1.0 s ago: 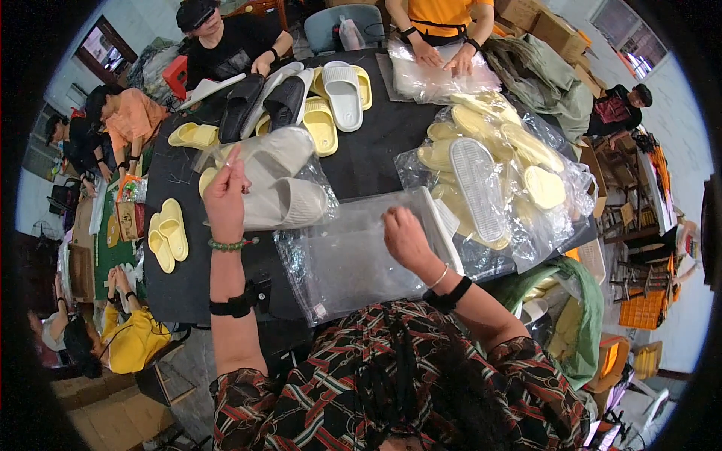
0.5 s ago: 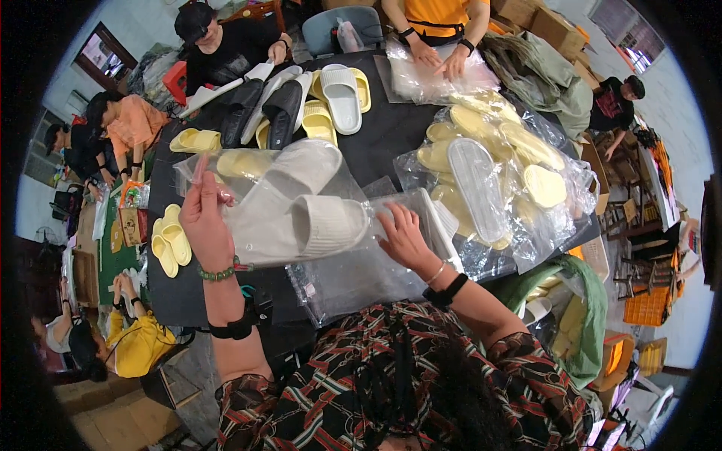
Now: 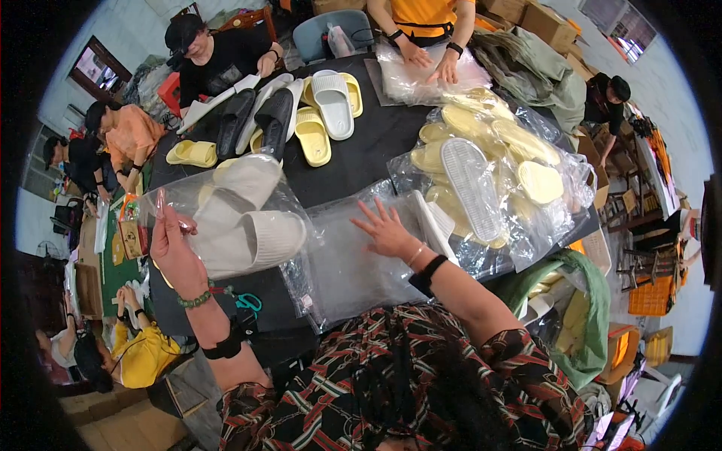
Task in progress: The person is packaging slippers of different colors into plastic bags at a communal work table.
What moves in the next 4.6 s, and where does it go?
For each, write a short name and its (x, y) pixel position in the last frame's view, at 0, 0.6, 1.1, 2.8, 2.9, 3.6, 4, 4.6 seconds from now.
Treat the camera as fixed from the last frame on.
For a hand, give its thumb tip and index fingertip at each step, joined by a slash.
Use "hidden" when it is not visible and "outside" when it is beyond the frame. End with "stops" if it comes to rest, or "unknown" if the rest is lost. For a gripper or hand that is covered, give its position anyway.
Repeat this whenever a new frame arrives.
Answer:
pair of light gray slippers: (246, 221) (261, 226) (354, 244) (347, 265) (353, 262) (338, 263) (330, 271) (333, 263)
clear plastic bag: (229, 218) (238, 222) (347, 244) (336, 256) (343, 253) (338, 252) (341, 256) (345, 254)
left hand: (167, 212)/(175, 202) (189, 213)/(187, 189) (280, 267)/(275, 253) (339, 291)/(343, 259) (342, 289)/(346, 257) (337, 275)/(342, 264) (323, 287)/(326, 271) (327, 265)/(328, 264)
right hand: (366, 248)/(356, 219) (381, 285)/(364, 249) (419, 269)/(415, 258) (406, 274)/(383, 228) (407, 274)/(385, 228) (409, 271)/(389, 223) (407, 271)/(387, 225) (413, 279)/(396, 226)

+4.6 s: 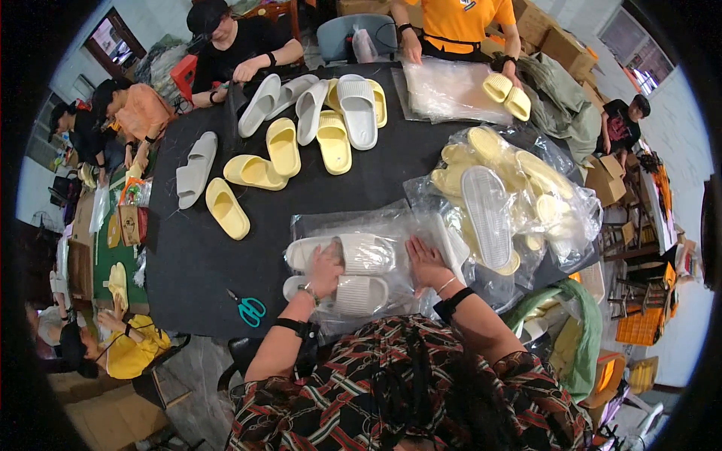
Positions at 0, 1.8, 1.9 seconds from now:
clear plastic bag: (355, 266) (383, 250) (387, 248)

